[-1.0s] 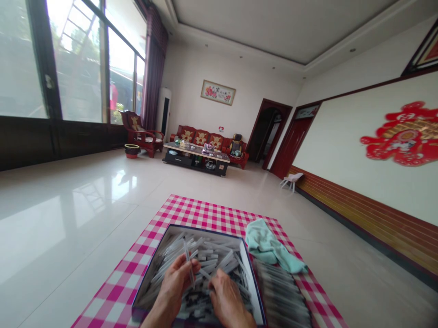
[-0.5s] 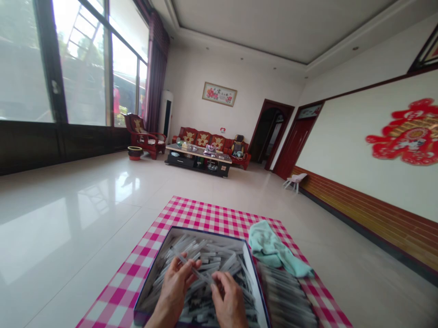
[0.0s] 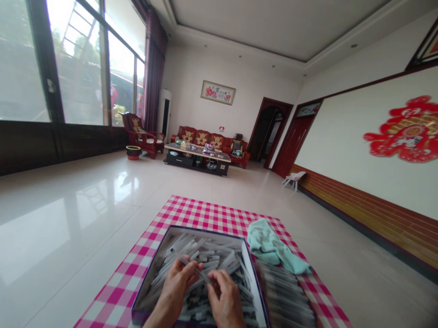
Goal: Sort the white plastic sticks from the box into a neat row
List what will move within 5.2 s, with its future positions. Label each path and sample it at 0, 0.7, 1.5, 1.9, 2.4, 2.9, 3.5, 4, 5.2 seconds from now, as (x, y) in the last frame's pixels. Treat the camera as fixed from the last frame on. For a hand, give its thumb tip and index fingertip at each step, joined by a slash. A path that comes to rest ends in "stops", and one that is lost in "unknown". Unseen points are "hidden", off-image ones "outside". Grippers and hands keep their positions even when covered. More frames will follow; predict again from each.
translucent white plastic pen tube: (195, 270) (197, 273) (199, 274) (201, 274) (206, 257) (244, 262) (289, 287) hidden hidden
left hand: (198, 261)/(192, 261) (199, 263)/(194, 273) (201, 264)/(200, 270) (207, 266)/(204, 275) (212, 270)/(212, 272) (208, 266)/(204, 255) (208, 272)/(206, 265) (189, 262)/(191, 253) (192, 279)/(199, 270)
right hand: (214, 284)/(207, 281) (214, 283)/(207, 279) (213, 279)/(207, 281) (212, 282)/(204, 280) (216, 281)/(202, 263) (229, 271)/(222, 273) (297, 298)/(284, 289) (262, 281)/(252, 277) (224, 293)/(217, 287)

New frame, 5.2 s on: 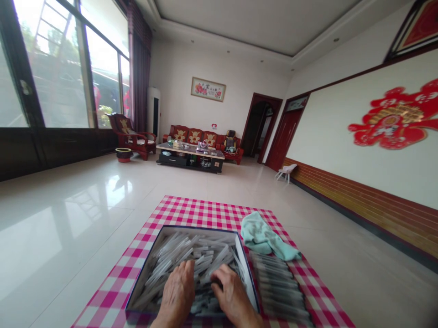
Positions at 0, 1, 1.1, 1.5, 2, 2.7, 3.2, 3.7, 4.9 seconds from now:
thin dark pen refill: hidden hidden (220, 258) (231, 247) (231, 248) (204, 258) hidden hidden hidden
right hand: (218, 285)/(210, 280) (217, 255)/(214, 256) (222, 249)/(221, 249) (227, 245)/(227, 244) (227, 243)/(229, 240) (208, 256)/(205, 259) (203, 282)/(195, 281) (200, 289)/(195, 291) (197, 297)/(189, 290)

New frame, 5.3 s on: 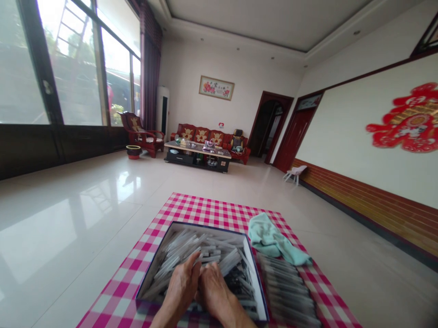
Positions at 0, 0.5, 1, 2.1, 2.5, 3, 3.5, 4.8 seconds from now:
translucent white plastic pen tube: (200, 259) (200, 259) (199, 259) (205, 261) (205, 261) (206, 265) stops
left hand: (198, 261)/(201, 254) (198, 261)/(202, 263) (198, 261)/(200, 270) (202, 264)/(209, 264) (201, 264)/(207, 262) (202, 266)/(207, 271) (203, 268)/(205, 275) (203, 270)/(206, 276)
right hand: (198, 290)/(193, 284) (208, 263)/(204, 261) (206, 267)/(201, 265) (209, 258)/(205, 255) (210, 260)/(206, 256) (212, 259)/(209, 268) (214, 254)/(213, 272) (215, 259)/(213, 271)

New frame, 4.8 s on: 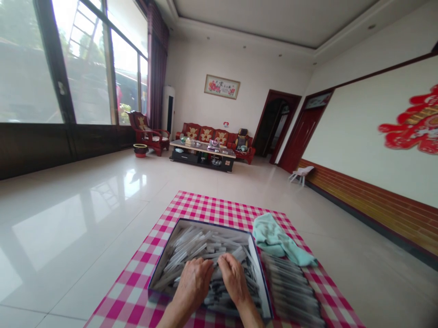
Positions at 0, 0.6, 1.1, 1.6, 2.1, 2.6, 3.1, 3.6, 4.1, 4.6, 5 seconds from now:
translucent white plastic pen tube: (215, 262) (215, 263) (212, 263) (214, 262) (213, 262) (216, 262) (213, 260) (204, 250) (202, 250) (203, 245) (198, 241)
left hand: (209, 266)/(212, 271) (210, 266)/(212, 274) (208, 265)/(212, 273) (208, 266)/(212, 273) (209, 267)/(212, 273) (207, 265)/(212, 269) (206, 264)/(211, 265) (203, 258)/(204, 253) (205, 257)/(209, 254) (207, 251)/(207, 245) (198, 250)/(199, 244)
right hand: (221, 255)/(219, 267) (222, 254)/(219, 267) (217, 254)/(217, 269) (219, 254)/(218, 271) (218, 255)/(217, 271) (225, 250)/(223, 268) (220, 261)/(216, 255) (227, 258)/(223, 247) (223, 260)/(221, 243) (213, 260)/(207, 256) (208, 291)/(203, 282)

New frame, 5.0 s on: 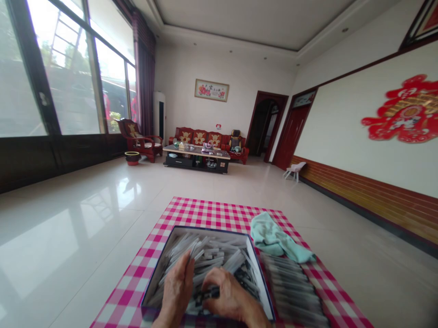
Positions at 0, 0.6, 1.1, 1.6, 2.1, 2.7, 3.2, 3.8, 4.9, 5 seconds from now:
translucent white plastic pen tube: (194, 249) (199, 249) (207, 256) (214, 265) (213, 269) (214, 275) (213, 273) (217, 263) (282, 267) (280, 266)
clear plastic pen cap: hidden hidden (220, 258) (220, 262) (218, 267) hidden hidden hidden hidden hidden
left hand: (194, 258)/(195, 251) (194, 264)/(198, 252) (201, 266)/(207, 255) (207, 273)/(218, 261) (207, 274)/(211, 282) (205, 280)/(207, 288) (202, 281)/(207, 284) (205, 277)/(209, 250) (201, 269)/(202, 253) (199, 267)/(201, 253)
right hand: (207, 301)/(201, 292) (220, 293)/(213, 292) (220, 261)/(216, 254) (223, 260)/(222, 257) (218, 266)/(217, 261) (219, 270)/(218, 274) (218, 269)/(217, 270) (217, 261)/(213, 262) (291, 279)/(277, 271) (287, 275)/(273, 267)

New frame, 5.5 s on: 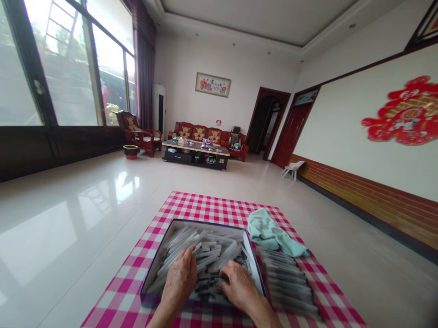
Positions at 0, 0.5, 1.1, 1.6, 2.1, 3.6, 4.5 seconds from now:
translucent white plastic pen tube: hidden (201, 255) (202, 252) (199, 254) (203, 256) (217, 241) (210, 235)
thin dark pen refill: hidden hidden hidden hidden (215, 256) (225, 236) hidden
left hand: (192, 256)/(196, 247) (200, 260)/(204, 256) (200, 258)/(205, 249) (198, 256)/(202, 257) (198, 260)/(203, 257) (218, 242)/(221, 243) (212, 234)/(213, 237)
right hand: (227, 283)/(221, 281) (227, 261)/(223, 262) (210, 263)/(207, 261) (207, 276)/(205, 278) (216, 253)/(213, 256) (235, 227)/(234, 227) (204, 280)/(198, 284)

